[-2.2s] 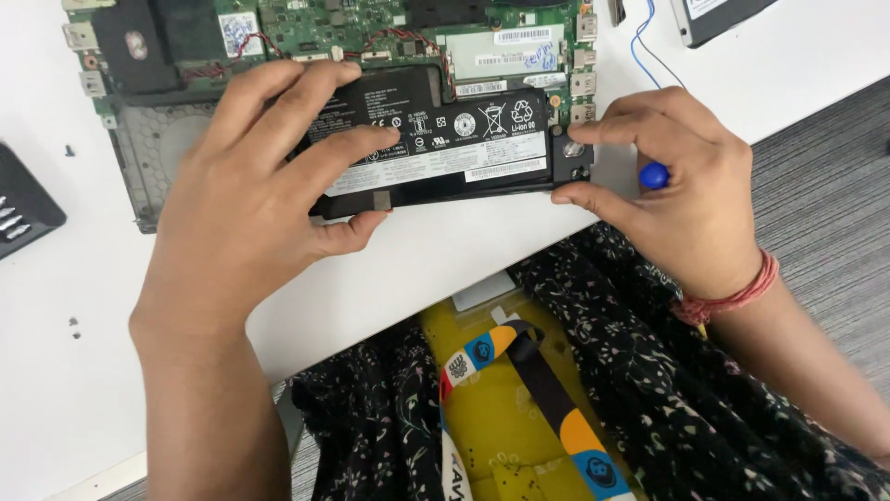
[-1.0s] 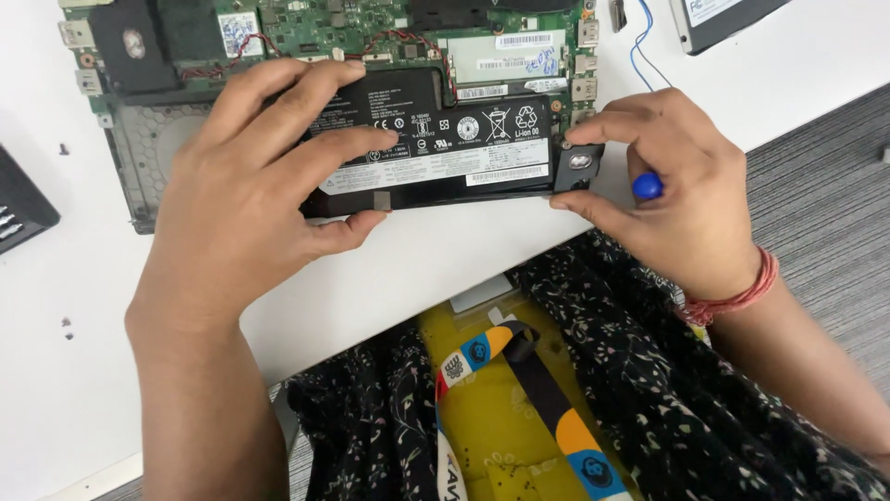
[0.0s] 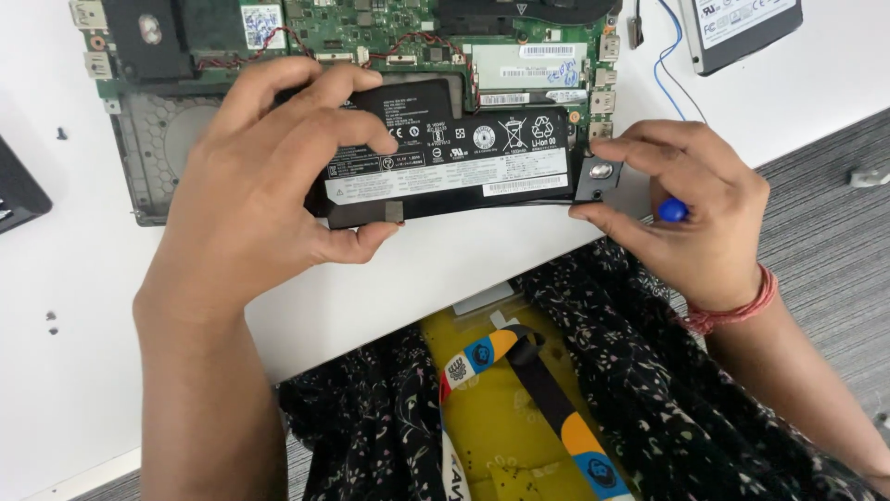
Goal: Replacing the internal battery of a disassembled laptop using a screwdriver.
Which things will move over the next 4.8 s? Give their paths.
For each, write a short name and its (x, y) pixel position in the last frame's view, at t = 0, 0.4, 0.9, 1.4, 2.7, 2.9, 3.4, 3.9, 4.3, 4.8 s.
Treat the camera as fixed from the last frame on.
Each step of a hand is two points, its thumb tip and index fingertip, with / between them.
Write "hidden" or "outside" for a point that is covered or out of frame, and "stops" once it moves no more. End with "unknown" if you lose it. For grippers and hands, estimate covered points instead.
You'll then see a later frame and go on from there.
black Lenovo internal battery: (442, 152) (453, 149) (480, 119) (489, 113) (554, 62) (533, 99) (490, 96) (483, 129) (498, 99) (491, 123)
silver screwdriver with blue cap: (672, 210) (674, 218) (665, 234) (666, 214) (702, 125) (674, 157) (635, 184) (618, 196) (631, 189) (624, 207)
small black speaker module: (598, 177) (601, 184) (600, 198) (602, 194) hidden hidden hidden hidden hidden hidden
left hand: (395, 229)/(384, 143) (399, 227)/(354, 155) (415, 206)/(324, 123) (403, 195)/(325, 125) (250, 130)/(175, 85) (284, 178)/(259, 149) (291, 191)/(265, 185) (286, 207)/(273, 206) (277, 191)/(254, 205) (255, 176)/(254, 199)
right hand: (572, 212)/(601, 146) (577, 214)/(609, 151) (582, 227)/(608, 174) (588, 230)/(605, 166) (580, 157)/(595, 59) (568, 194)/(575, 97) (511, 200)/(534, 93) (518, 224)/(533, 113) (520, 209)/(556, 110) (521, 218)/(551, 111)

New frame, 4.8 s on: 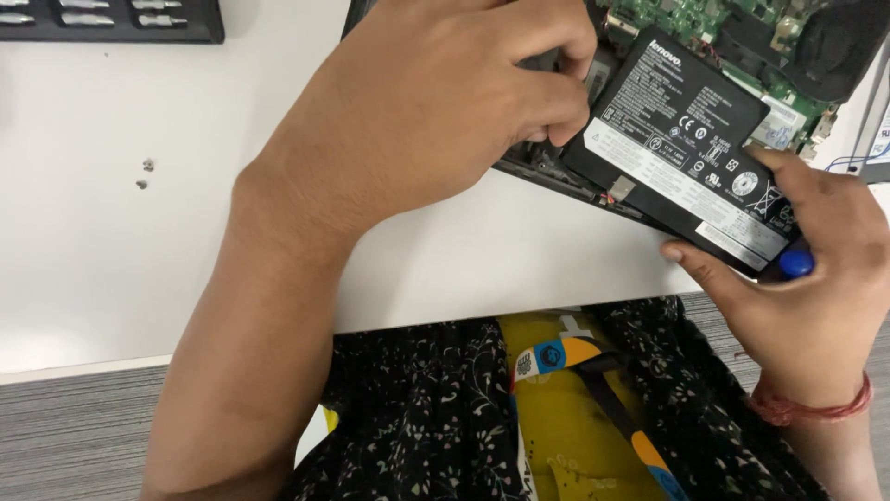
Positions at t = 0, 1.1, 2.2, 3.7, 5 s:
black Lenovo internal battery: (687, 156) (671, 156) (666, 156) (665, 155) (637, 154)
silver screwdriver with blue cap: (795, 263) (797, 243) (778, 256) (775, 259) (808, 289)
left hand: (541, 111)/(517, 131) (548, 125)/(545, 139) (553, 186)/(549, 139) (550, 168)/(542, 135) (547, 179)/(559, 117)
right hand: (667, 246)/(762, 165) (669, 250)/(737, 146) (657, 262)/(732, 150) (654, 253)/(734, 157) (716, 244)/(750, 222)

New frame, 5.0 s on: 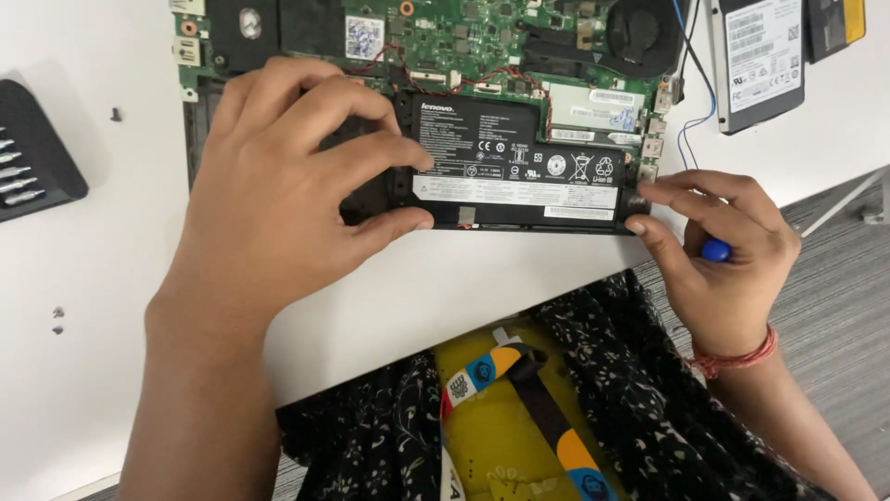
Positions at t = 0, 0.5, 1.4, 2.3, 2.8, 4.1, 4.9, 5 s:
black Lenovo internal battery: (515, 167) (508, 159) (493, 152) (494, 145) (490, 146) (532, 169) (538, 137) (539, 146)
silver screwdriver with blue cap: (715, 250) (699, 249) (702, 255) (680, 244) (686, 228) (697, 276) (679, 194) (673, 204)
small black speaker module: (636, 203) (629, 201) (612, 196) (613, 184) (605, 183) (633, 161) stops
left hand: (423, 225)/(410, 171) (432, 240)/(424, 185) (443, 212)/(422, 162) (447, 210)/(443, 150) (446, 209)/(433, 158) (471, 233)/(481, 151) (509, 219)/(486, 171) (526, 227)/(482, 168)
right hand: (626, 222)/(651, 194) (609, 233)/(634, 193) (615, 225)/(641, 196) (601, 222)/(638, 169) (593, 215)/(631, 159) (632, 247)/(661, 198) (633, 184)/(645, 133) (631, 186)/(643, 133)

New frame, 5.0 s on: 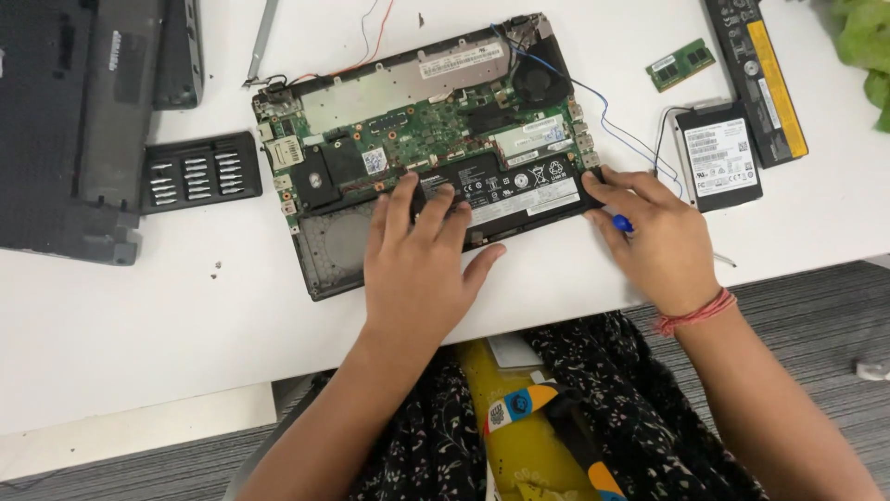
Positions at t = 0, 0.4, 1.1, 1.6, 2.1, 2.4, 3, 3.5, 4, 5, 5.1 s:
silver screwdriver with blue cap: (624, 224) (618, 225) (602, 237) (365, 220) (275, 212) (265, 213) (691, 171) (699, 189) (657, 176) (647, 166) (647, 169)
tiny screw: (217, 264) (217, 264) (217, 264) (217, 264) (337, 236) (418, 217) (604, 172) (625, 183) (594, 174) (583, 167) (583, 173)
left hand: (496, 244)/(463, 208) (530, 250)/(497, 187) (506, 240)/(504, 205) (542, 257)/(541, 220) (615, 202)/(592, 182) (570, 221)/(554, 181) (529, 242)/(532, 192) (522, 251)/(539, 196) (524, 235)/(539, 190) stops
right hand: (589, 215)/(587, 175) (584, 209)/(585, 175) (565, 223)/(563, 190) (335, 229)/(313, 208) (201, 277)/(214, 278) (188, 271)/(193, 267) (620, 165)/(615, 159) (632, 187)/(634, 173) (607, 178)/(605, 158) (589, 168)/(592, 148) (591, 175)/(591, 156)

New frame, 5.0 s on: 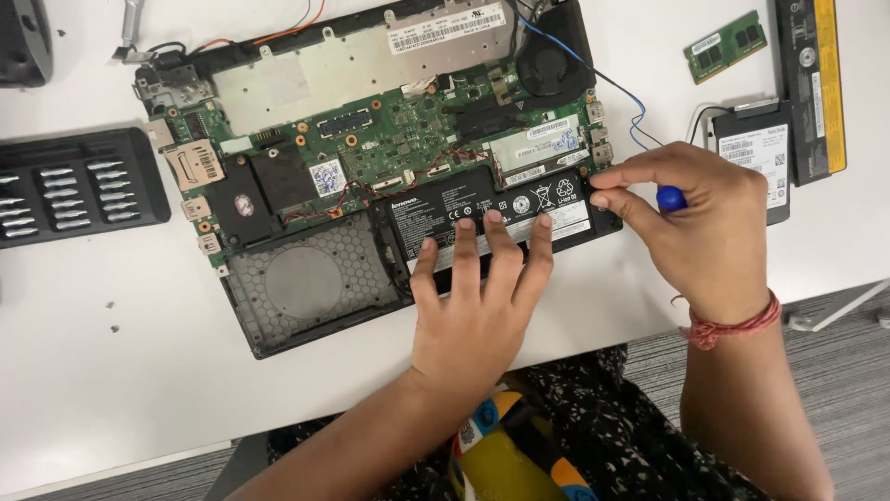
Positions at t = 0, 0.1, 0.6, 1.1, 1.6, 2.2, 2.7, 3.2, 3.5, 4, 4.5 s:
silver screwdriver with blue cap: (670, 199) (666, 196) (664, 178) (707, 192) (661, 215) (656, 199) (633, 196) (642, 185) (677, 187) (781, 289) (763, 298)
tiny screw: (590, 188) (587, 190) (585, 186) (621, 182) (585, 175) (587, 181) (584, 180) (596, 173) (613, 182) (660, 276) (643, 266)
right hand: (598, 191)/(605, 170) (597, 194)/(599, 173) (590, 196)/(590, 174) (621, 190)/(627, 171) (605, 190)/(601, 159) (598, 180)/(594, 162) (592, 177)/(597, 168) (600, 175)/(608, 165) (625, 183)/(627, 167) (676, 278)/(700, 234) (645, 255)/(663, 237)

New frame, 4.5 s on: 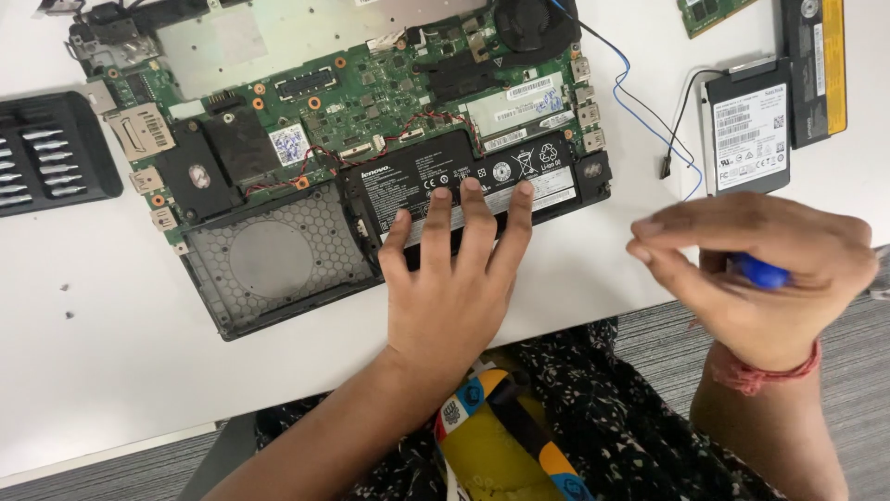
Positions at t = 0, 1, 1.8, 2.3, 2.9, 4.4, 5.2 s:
silver screwdriver with blue cap: (761, 270) (715, 192) (648, 156) (641, 166) (621, 142) (825, 483) outside
tiny screw: (634, 238) (626, 157) (575, 136) (573, 143) (580, 134) hidden hidden
left hand: (498, 243)/(516, 189) (499, 248)/(521, 186) (502, 238)/(521, 184) (502, 239)/(522, 186) (506, 252)/(533, 190) outside outside
right hand: (637, 227)/(656, 207) (643, 154)/(648, 130) (585, 134)/(584, 122) (584, 143)/(594, 134) (598, 150)/(606, 134) outside/(743, 467) outside

